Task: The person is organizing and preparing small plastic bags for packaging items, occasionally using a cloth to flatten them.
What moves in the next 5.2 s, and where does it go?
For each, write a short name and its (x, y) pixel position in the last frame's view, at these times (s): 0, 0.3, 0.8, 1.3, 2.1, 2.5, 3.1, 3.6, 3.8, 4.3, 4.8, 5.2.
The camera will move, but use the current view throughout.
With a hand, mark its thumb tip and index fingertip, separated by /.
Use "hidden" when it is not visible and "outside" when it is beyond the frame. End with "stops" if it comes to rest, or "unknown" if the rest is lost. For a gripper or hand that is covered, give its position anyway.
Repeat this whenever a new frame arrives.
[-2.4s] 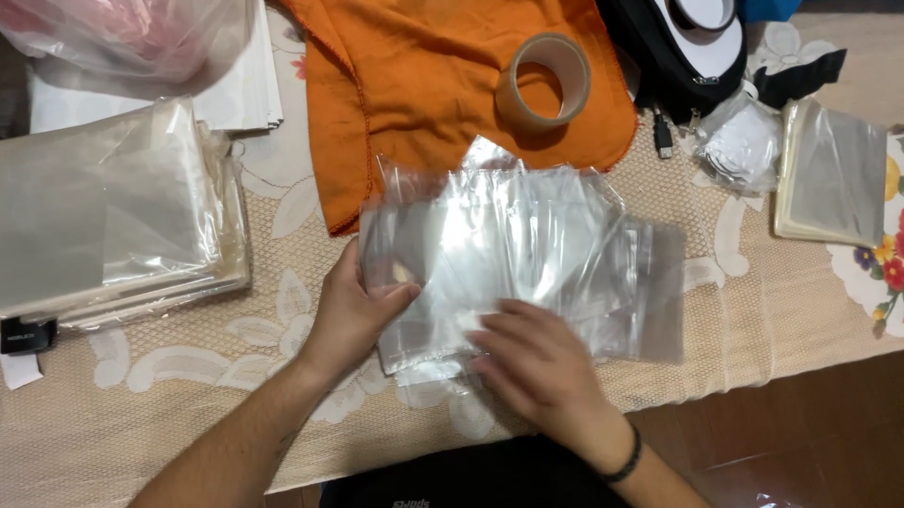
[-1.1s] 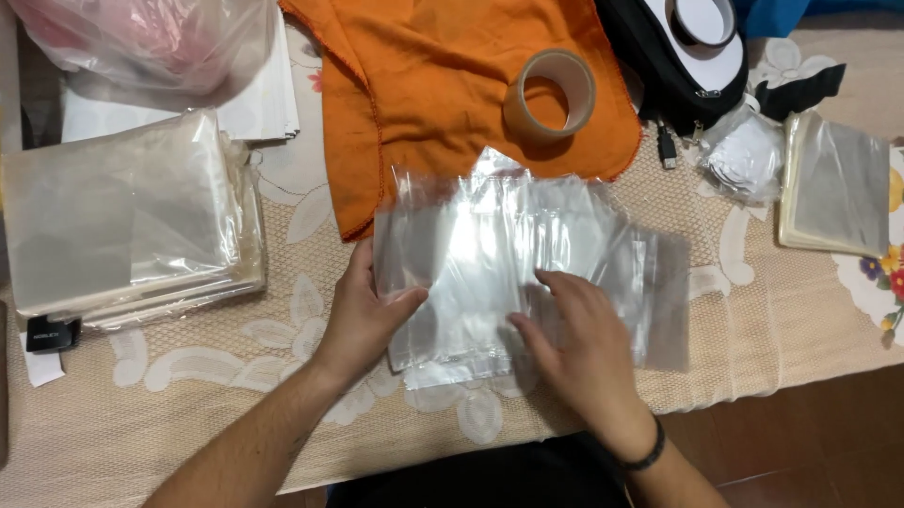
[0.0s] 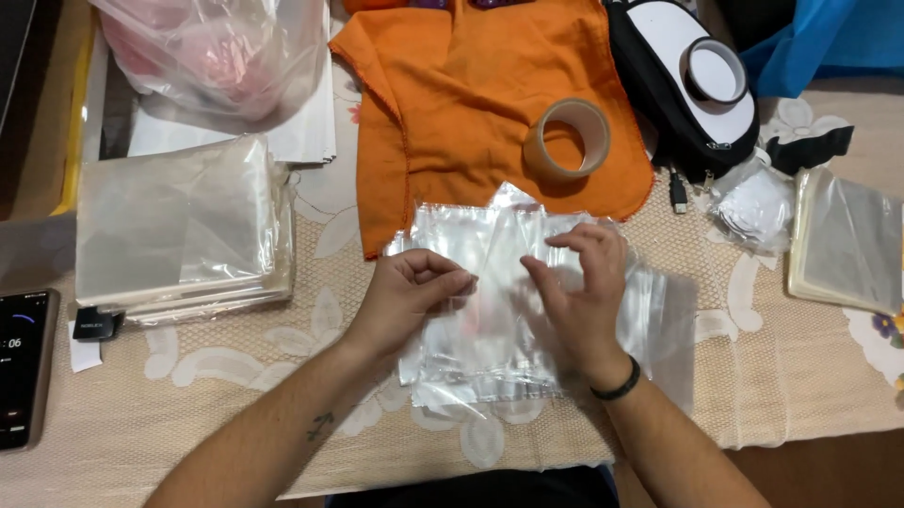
stack of small folded clear plastic bags: (847, 240) (847, 240) (847, 240) (847, 240) (847, 240) (847, 240) (859, 237) (721, 181) (520, 233) (513, 239) (509, 234) (518, 230)
clear plastic bag: (480, 296) (486, 304) (524, 301) (517, 297) (514, 296) (514, 296) (514, 296) (514, 296) hidden hidden hidden hidden
left hand: (469, 279)/(468, 274) (492, 276)/(486, 282) (425, 285)/(426, 287) (425, 304)/(418, 268) (546, 315)/(548, 268) (532, 329)/(518, 317) (528, 329)/(528, 315) (515, 312)/(532, 286) (438, 235)/(486, 231) (464, 231)/(480, 241) (447, 219)/(472, 229) (461, 232)/(479, 238)
right hand: (517, 262)/(543, 240) (470, 307)/(491, 264) (626, 290)/(647, 245) (492, 342)/(501, 292) (542, 323)/(538, 289) (888, 259)/outside (877, 253)/(896, 259) (753, 211)/(747, 193) (567, 232)/(562, 204) (555, 238)/(547, 211) (553, 231)/(544, 219) (552, 230)/(543, 215)

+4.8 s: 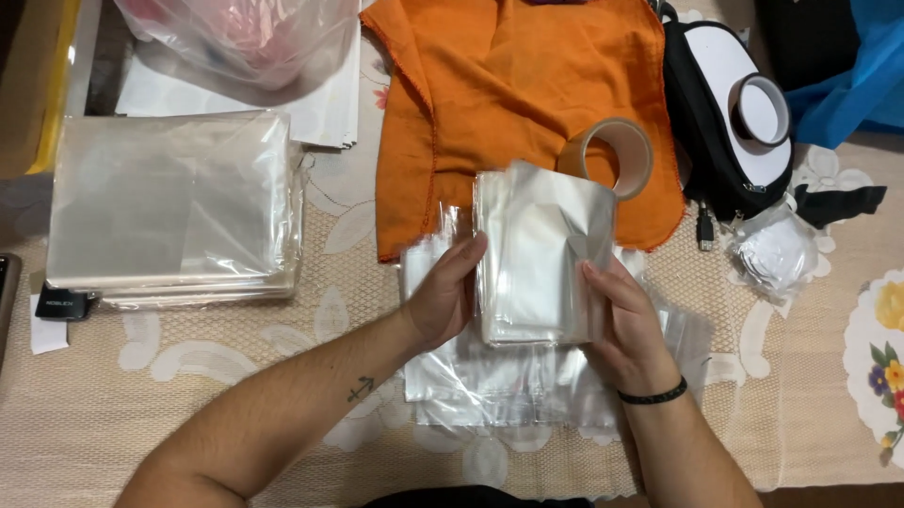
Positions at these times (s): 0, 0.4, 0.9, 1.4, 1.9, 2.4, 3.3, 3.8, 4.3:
stack of small folded clear plastic bags: (542, 257) (552, 253) (534, 265) (542, 277) (568, 345) (583, 376) (571, 355) (571, 351) (571, 340)
left hand: (481, 234)/(505, 246) (493, 248)/(508, 256) (508, 270)/(508, 240) (517, 293)/(520, 253) (532, 362)/(543, 340) (550, 380)/(557, 339) (547, 365)/(552, 324) (545, 360)/(554, 320) (544, 356)/(555, 315)
right hand: (588, 259)/(580, 245) (589, 258)/(579, 241) (664, 259)/(587, 239) (571, 307)/(567, 275) (583, 346)/(599, 334) (614, 378)/(703, 349) (660, 382)/(670, 363) outside outside

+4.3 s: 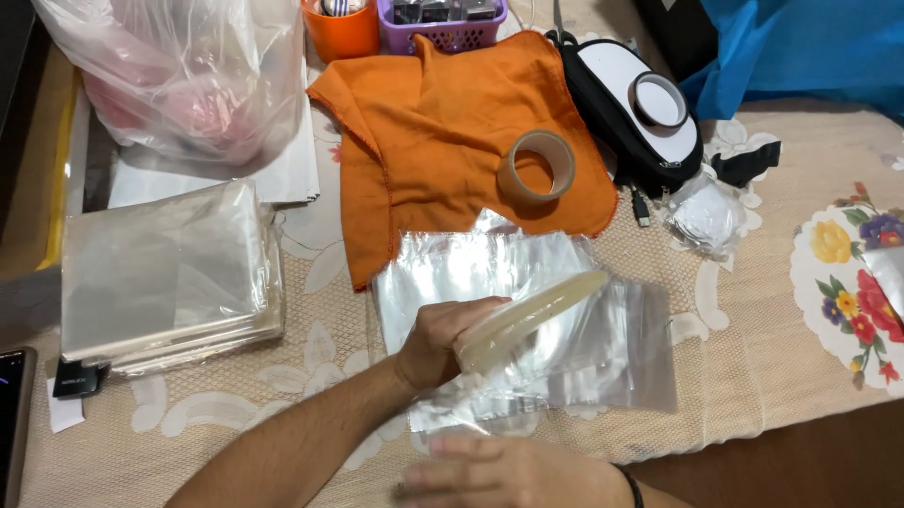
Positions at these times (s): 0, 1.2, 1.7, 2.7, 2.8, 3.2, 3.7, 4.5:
stack of small folded clear plastic bags: (525, 322) (525, 323) (495, 279) (470, 260) (469, 264) (452, 221) (456, 220) (445, 225)
roll of clear packing tape: (537, 168) (537, 168) (537, 168) (848, 260) (814, 259) stops
orange cloth: (458, 145) (458, 145) (458, 145) (458, 145) (458, 145) (460, 138) (428, 128) (434, 133)
left hand: (509, 343)/(507, 303) (513, 344)/(511, 309) (491, 319)/(485, 284) (476, 279)/(480, 285) (476, 281)/(480, 290) (468, 265)/(455, 254) (442, 226)/(442, 201) (442, 232)/(445, 211)
right hand: outside/(414, 486) (480, 491)/(484, 468) (626, 229)/(631, 190) (828, 277)/(847, 266) (777, 259)/(803, 236) (576, 198)/(606, 202) (534, 194)/(522, 211) (480, 237)/(498, 226)

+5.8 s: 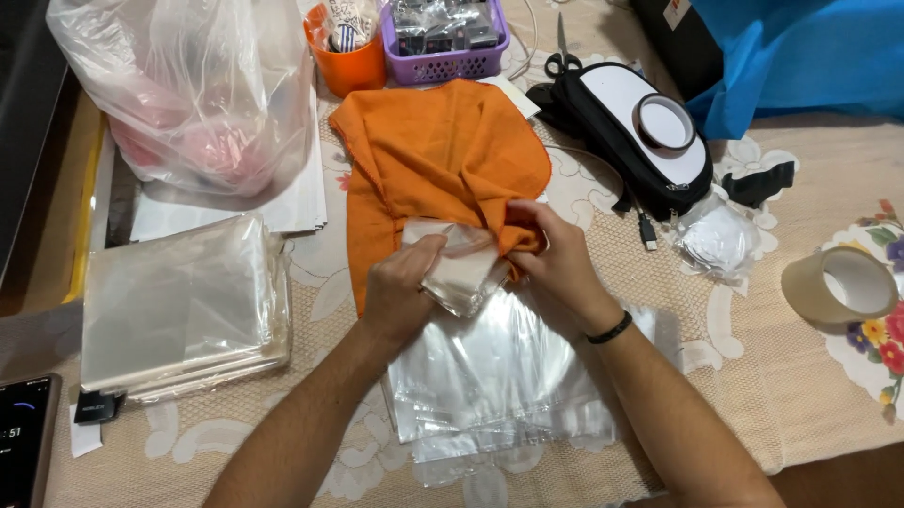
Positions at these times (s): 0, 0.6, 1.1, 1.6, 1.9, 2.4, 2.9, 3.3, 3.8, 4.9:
stack of small folded clear plastic bags: (459, 268) (465, 256) (392, 226) (461, 344) (462, 347) (457, 347) (453, 350) (511, 346) (519, 356) (490, 359)
clear plastic bag: hidden hidden hidden hidden hidden hidden hidden hidden (475, 355) (452, 355)
left hand: (455, 263)/(449, 244) (446, 255)/(441, 237) (401, 247)/(393, 254) (456, 343)/(457, 352) (463, 344)/(454, 334) (424, 312)/(436, 305) (403, 311)/(414, 310) (447, 341)/(445, 332) (446, 342)/(455, 326) (431, 341)/(394, 287)
right hand: (505, 249)/(508, 215) (525, 235)/(515, 206) (477, 285)/(492, 275) (524, 354)/(511, 343) (536, 352)/(530, 306) (462, 431)/(475, 371) (494, 390)/(491, 382) (596, 387)/(585, 414) (555, 409)/(550, 390) (497, 320)/(497, 310)

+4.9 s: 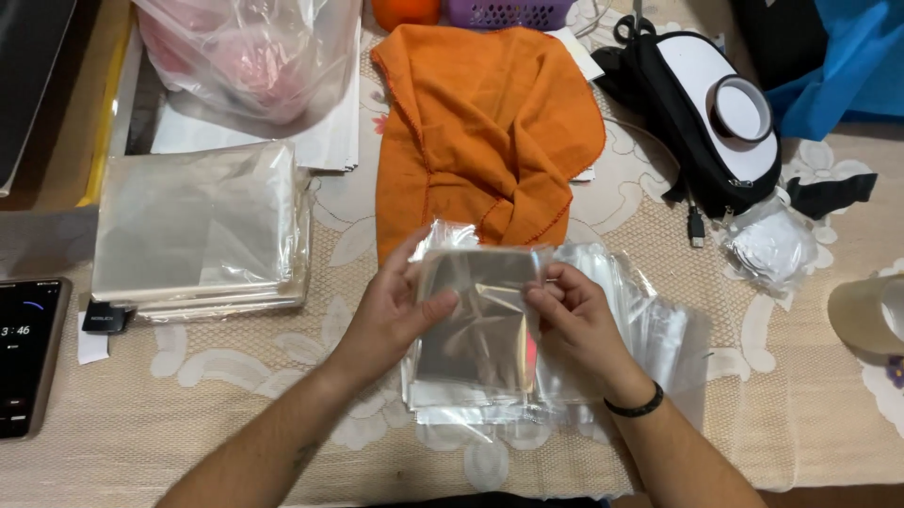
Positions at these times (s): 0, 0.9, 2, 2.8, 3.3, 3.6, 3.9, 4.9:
clear plastic bag: (477, 322) (545, 308) (518, 329) hidden hidden hidden hidden hidden
clear plastic bag: hidden hidden hidden (473, 328) (483, 321) (484, 321) (476, 317) (519, 329)
left hand: (464, 304)/(428, 241) (518, 276)/(527, 284) (422, 317)/(431, 303) (423, 315)/(417, 291) (441, 313)/(414, 257) (450, 308)/(458, 292) (463, 319)/(457, 311) (429, 316)/(403, 251)
right hand: (526, 292)/(527, 283) (574, 254)/(518, 256) (550, 322)/(551, 298) (530, 298)/(535, 280) (548, 290)/(550, 279) (538, 287)/(556, 258) (448, 381)/(484, 335) (625, 355)/(654, 321)

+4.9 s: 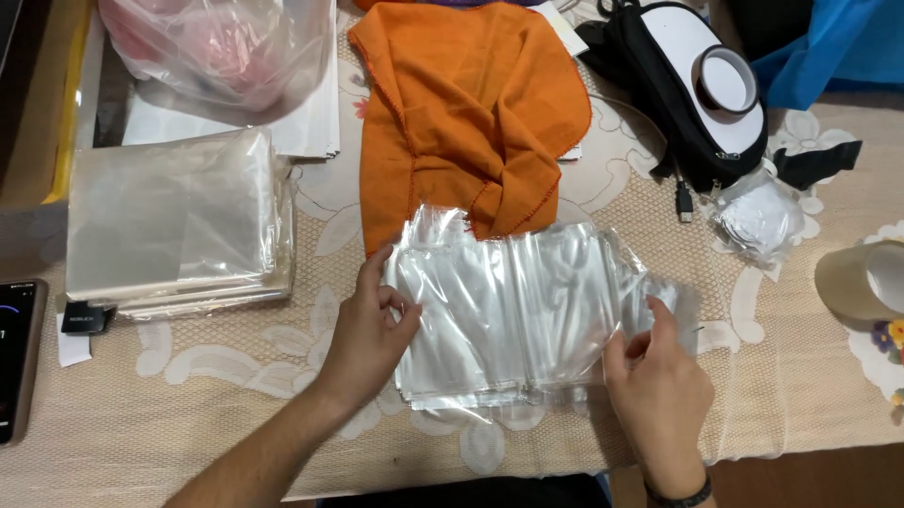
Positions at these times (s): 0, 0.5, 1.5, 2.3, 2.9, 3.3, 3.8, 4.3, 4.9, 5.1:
orange cloth: (468, 120) (468, 120) (439, 175) (436, 161) (435, 139) (454, 168) (475, 138) (462, 133) (698, 125) (529, 256)
left hand: (418, 304)/(389, 239) (522, 342)/(544, 292) (535, 387)/(535, 302) (536, 388)/(538, 310) (535, 380)/(539, 310) (536, 380)/(525, 298) (537, 379)/(531, 304) (538, 377)/(531, 301) (534, 377)/(527, 302) (519, 362)/(535, 305)
right hand: (616, 335)/(644, 300) (534, 356)/(529, 330) (460, 292)/(437, 287) (443, 293)/(404, 267) (446, 255)/(437, 249) (510, 300)/(484, 273) (600, 206)/(590, 200) (568, 179)/(557, 177) (756, 29)/outside (495, 267)/(494, 231)

